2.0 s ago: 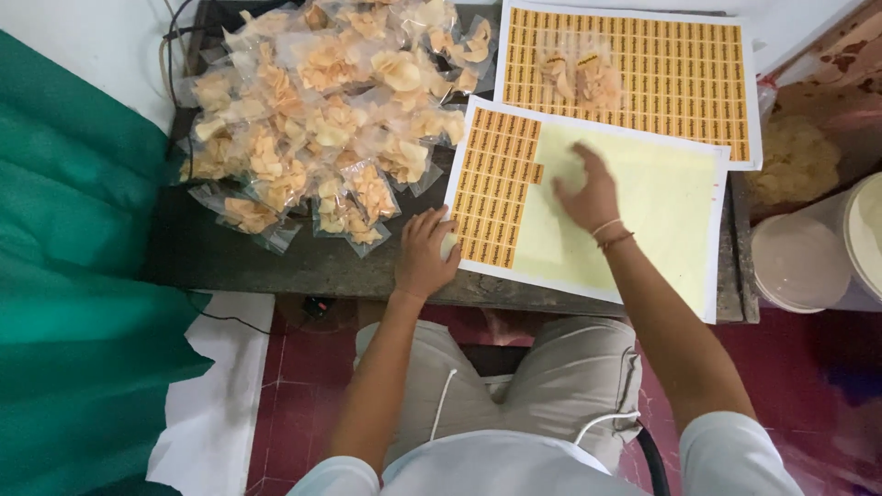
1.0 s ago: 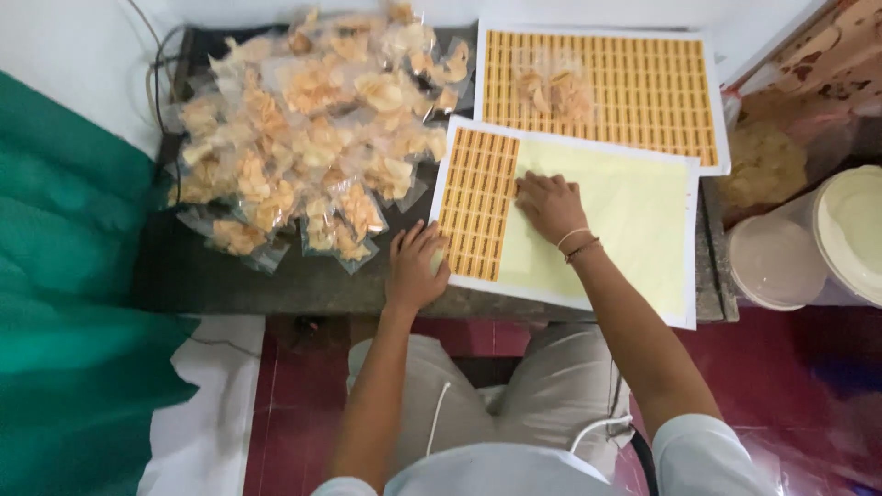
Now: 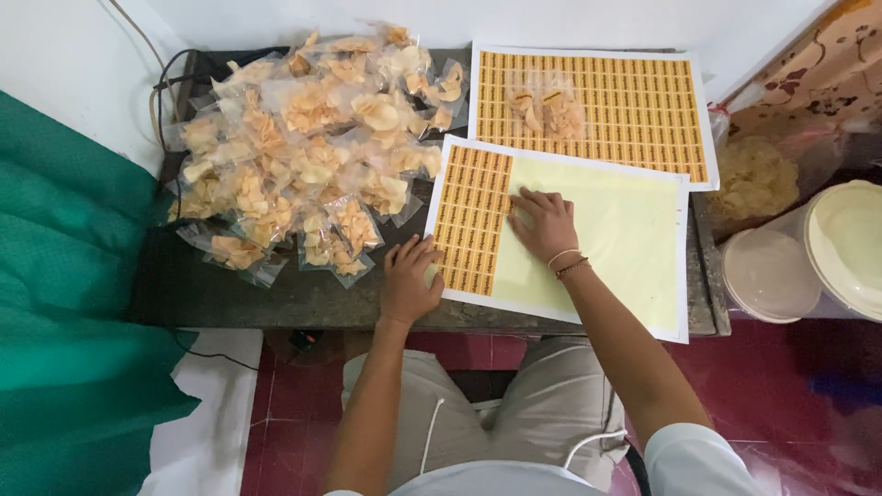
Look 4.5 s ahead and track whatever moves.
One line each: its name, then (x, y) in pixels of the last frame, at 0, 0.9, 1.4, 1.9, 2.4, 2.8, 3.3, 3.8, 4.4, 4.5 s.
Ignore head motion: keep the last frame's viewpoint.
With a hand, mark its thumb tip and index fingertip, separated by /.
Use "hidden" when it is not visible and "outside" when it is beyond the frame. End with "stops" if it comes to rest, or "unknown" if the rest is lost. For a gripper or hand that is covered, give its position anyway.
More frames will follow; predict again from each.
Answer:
left hand: (439, 275)/(444, 255) (437, 270)/(441, 253) (435, 270)/(442, 254) (437, 273)/(443, 255) (442, 272)/(443, 255) (474, 259)/(463, 235) (508, 223)/(511, 202) (505, 226)/(505, 200) (508, 233)/(505, 203) (508, 234)/(506, 203)
right hand: (512, 219)/(511, 199) (509, 213)/(507, 199) (508, 212)/(507, 199) (514, 216)/(510, 205) (514, 220)/(510, 206) (502, 233)/(514, 191) (505, 227)/(512, 193) (510, 229)/(512, 195) (505, 237)/(520, 197) (504, 237)/(520, 197)

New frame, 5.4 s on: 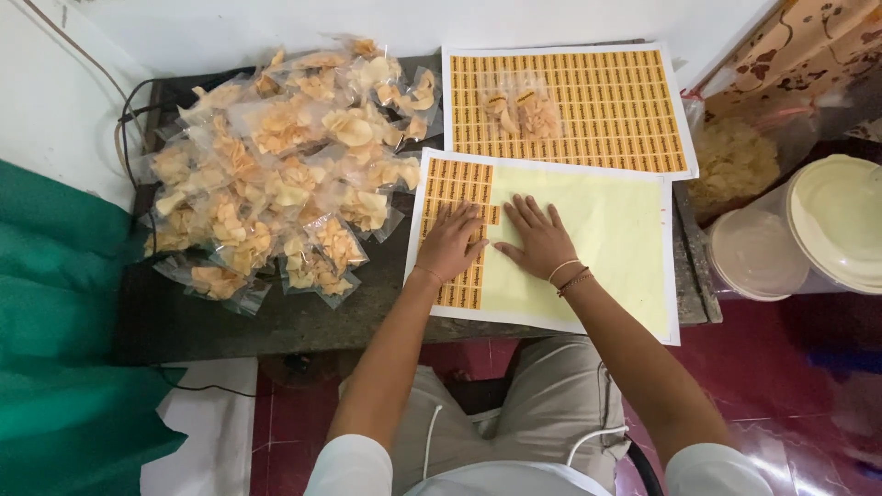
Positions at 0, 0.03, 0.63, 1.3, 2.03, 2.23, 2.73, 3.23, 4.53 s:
small orange label sticker: (481, 230) (481, 230) (481, 230) (481, 230) (481, 230) (481, 233) (498, 208) (504, 205) (505, 204)
left hand: (490, 242)/(485, 220) (491, 242)/(485, 220) (489, 237)/(483, 221) (469, 228)/(470, 221) (402, 232)/(404, 224) (419, 254)/(424, 246) (434, 259)/(437, 253) (389, 238)/(393, 251) (453, 240)/(448, 214)
right hand: (494, 244)/(503, 204) (494, 244)/(503, 204) (496, 245)/(499, 206) (483, 238)/(483, 231) (485, 231)/(484, 229) (485, 231)/(484, 229) (501, 200)/(497, 201) (509, 196)/(503, 200) (512, 197)/(505, 203)

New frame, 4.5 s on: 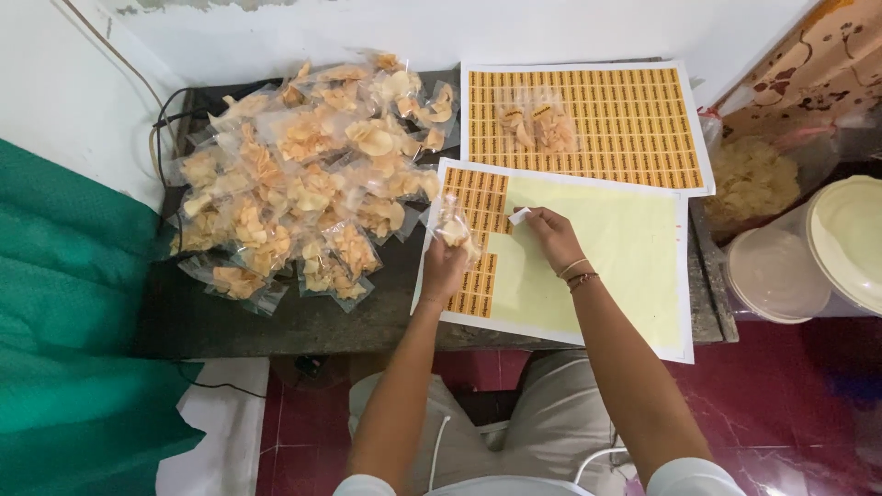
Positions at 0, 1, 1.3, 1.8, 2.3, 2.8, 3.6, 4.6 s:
small clear bag of chips: (455, 229) (464, 239) (464, 238) (466, 238) (467, 236) stops
small orange label sticker: (518, 216) (544, 213) (539, 223) (517, 225) (498, 231) (487, 229) (483, 233) (476, 233)
right hand: (526, 210)/(518, 215) (552, 205)/(554, 211) (543, 214)/(548, 219) (514, 219)/(517, 219) (498, 235)/(500, 222) (484, 235)/(483, 212) (483, 242)/(488, 217) (486, 239)/(494, 217)

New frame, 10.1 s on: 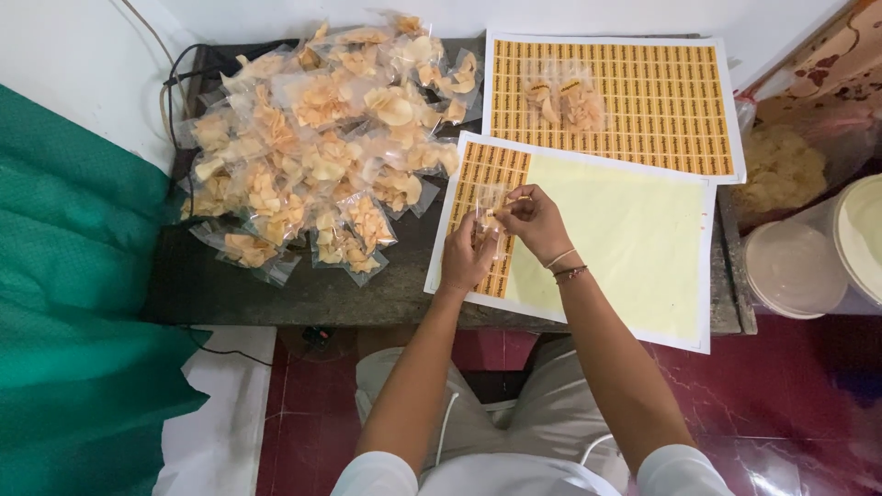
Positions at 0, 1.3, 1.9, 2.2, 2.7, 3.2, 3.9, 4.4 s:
small orange label sticker: (493, 212) (499, 218) (495, 212) (496, 214) (496, 216) (489, 221) (485, 230) (485, 229)
right hand: (499, 216)/(509, 197) (493, 224)/(509, 200) (502, 219)/(509, 195) (502, 219)/(511, 195) (497, 223)/(512, 194) (496, 226)/(514, 187) (496, 233)/(504, 197) (494, 234)/(504, 203)

